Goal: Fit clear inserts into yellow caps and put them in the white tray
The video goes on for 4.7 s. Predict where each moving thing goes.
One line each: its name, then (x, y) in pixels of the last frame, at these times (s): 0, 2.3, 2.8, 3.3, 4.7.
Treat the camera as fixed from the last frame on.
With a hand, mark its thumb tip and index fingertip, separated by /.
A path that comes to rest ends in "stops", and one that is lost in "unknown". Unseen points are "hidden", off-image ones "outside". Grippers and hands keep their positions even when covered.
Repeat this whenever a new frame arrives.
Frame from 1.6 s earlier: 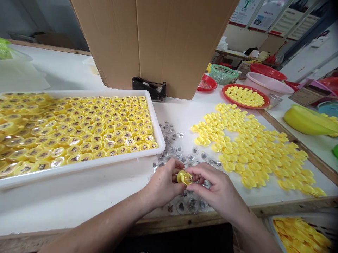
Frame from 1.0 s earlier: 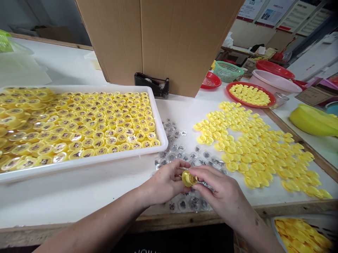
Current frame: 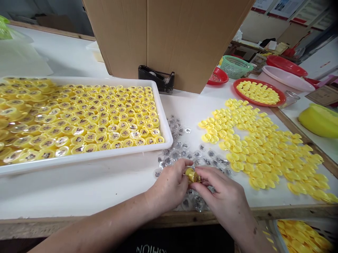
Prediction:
yellow plastic cap: (191, 175) outside hidden hidden hidden
yellow plastic cap: (213, 139) (213, 139) (213, 139) (213, 139) (179, 166)
left hand: (185, 176)/(193, 165) (13, 122)/(8, 121) (8, 117)/(8, 121) unknown

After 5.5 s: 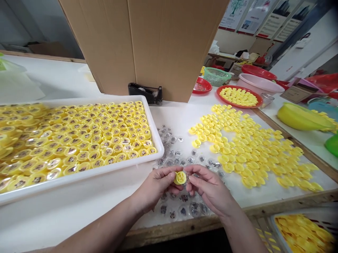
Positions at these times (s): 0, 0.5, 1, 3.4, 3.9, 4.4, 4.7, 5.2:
yellow plastic cap: (180, 178) (182, 179) (180, 178) (16, 124) hidden hidden hidden hidden
left hand: (180, 173)/(184, 169) (182, 179)/(186, 171) (180, 178)/(182, 170) (30, 128)/(22, 121) (36, 124)/(22, 126) unknown
right hand: (190, 177)/(186, 172) (185, 183)/(181, 174) (184, 182)/(180, 175) unknown

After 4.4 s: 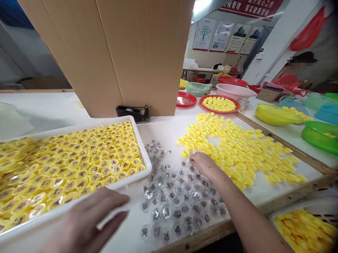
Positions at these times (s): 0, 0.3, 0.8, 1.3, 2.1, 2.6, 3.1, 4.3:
yellow plastic cap: (185, 154) (185, 154) (185, 154) (185, 154) (162, 194) (161, 193) (162, 194) (161, 197)
clear printed insert: hidden hidden hidden hidden hidden (186, 166) (170, 190) (164, 196)
right hand: (188, 159)/(191, 159) (188, 161)/(190, 161) (190, 157)/(189, 159) (192, 155)/(182, 151) (181, 162)/(182, 160) (188, 167)/(187, 163) (171, 190)/(169, 184) (166, 198)/(161, 189)

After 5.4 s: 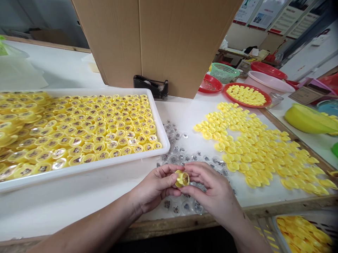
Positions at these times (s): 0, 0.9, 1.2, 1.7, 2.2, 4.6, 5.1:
yellow plastic cap: (182, 179) (181, 177) (182, 180) (182, 182) (183, 180) outside hidden
left hand: (180, 176)/(183, 171) (180, 177)/(182, 169) (182, 179)/(182, 172) (183, 181)/(184, 175) (184, 181)/(189, 174) outside outside/(0, 172)
right hand: (186, 185)/(183, 172) (186, 183)/(184, 174) (186, 186)/(181, 176) (188, 186)/(181, 180) (187, 184)/(181, 181) unknown

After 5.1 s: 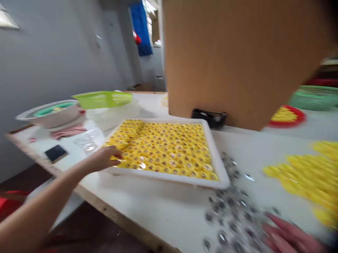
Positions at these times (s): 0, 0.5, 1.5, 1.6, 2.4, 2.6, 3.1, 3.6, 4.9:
yellow plastic cap: hidden hidden (303, 182) (303, 183) (262, 237) (257, 227) (253, 228) (260, 237) (265, 237)
clear printed insert: hidden hidden outside outside outside outside (278, 236) (277, 243) (274, 245)

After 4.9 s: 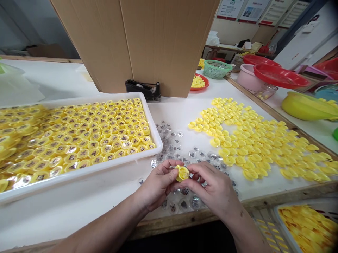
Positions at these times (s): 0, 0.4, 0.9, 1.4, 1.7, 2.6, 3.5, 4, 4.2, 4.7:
yellow plastic cap: (182, 173) (185, 175) (181, 175) (179, 173) (183, 171) (185, 175) outside (2, 169) hidden hidden
left hand: (181, 170)/(181, 166) (186, 176)/(183, 170) (187, 176)/(183, 171) (186, 177)/(179, 168) (185, 178)/(183, 170) (195, 194)/(191, 164) outside/(11, 165) outside/(6, 171) outside (154, 188)/(158, 189)

